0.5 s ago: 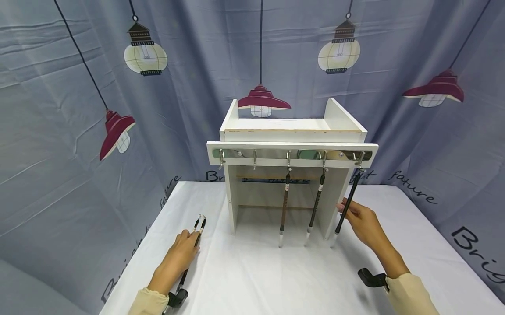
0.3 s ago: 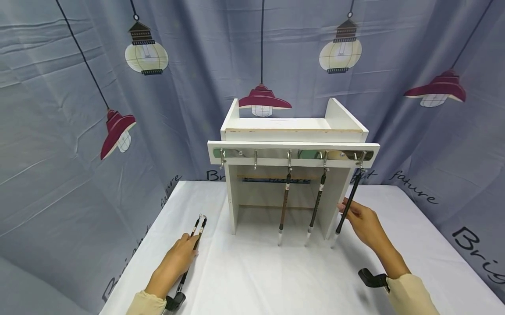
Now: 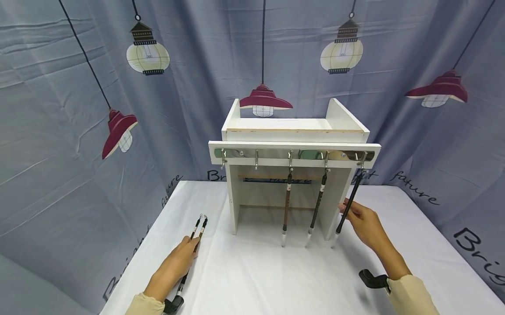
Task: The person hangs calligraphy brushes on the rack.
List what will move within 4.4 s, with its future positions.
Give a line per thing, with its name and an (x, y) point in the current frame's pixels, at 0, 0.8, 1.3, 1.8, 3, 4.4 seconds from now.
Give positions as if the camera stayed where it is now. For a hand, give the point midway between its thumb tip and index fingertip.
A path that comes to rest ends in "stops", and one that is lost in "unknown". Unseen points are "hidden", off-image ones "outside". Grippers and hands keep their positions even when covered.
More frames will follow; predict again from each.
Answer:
brown-handled calligraphy brush: (191, 258) (191, 258) (191, 258) (192, 255) (230, 229) (240, 223)
left hand: (204, 245) (203, 245) (203, 245) (204, 242) (237, 227) (248, 221)

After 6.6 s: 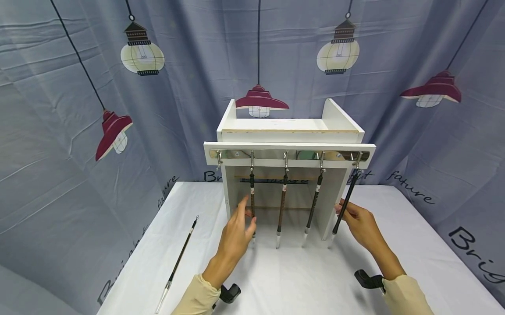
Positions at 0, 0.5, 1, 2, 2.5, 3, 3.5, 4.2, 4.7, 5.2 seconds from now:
thin dark calligraphy brush: (179, 259) (179, 259) (179, 259) (177, 261) (177, 260) (178, 260) (179, 260) (180, 257) (181, 248) (185, 238)
left hand: (258, 207) (258, 209) (239, 214) (193, 241) (192, 248) (191, 247) (192, 248) (191, 248) (193, 238) (195, 232)

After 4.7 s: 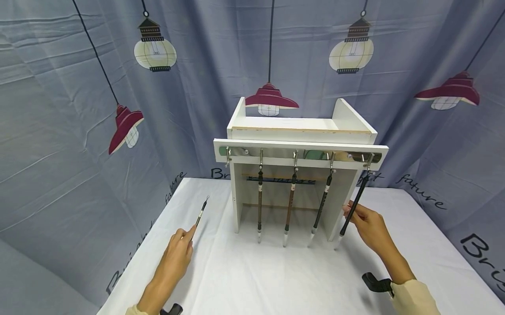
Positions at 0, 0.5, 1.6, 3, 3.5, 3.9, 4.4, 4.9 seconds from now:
thin dark calligraphy brush: (189, 243) (193, 232) (205, 222) (213, 218) (219, 215) (224, 212) (228, 208) (232, 206)
left hand: (200, 234) (203, 228) (212, 223) (219, 217) (224, 219) (230, 216) (233, 209) (236, 207)

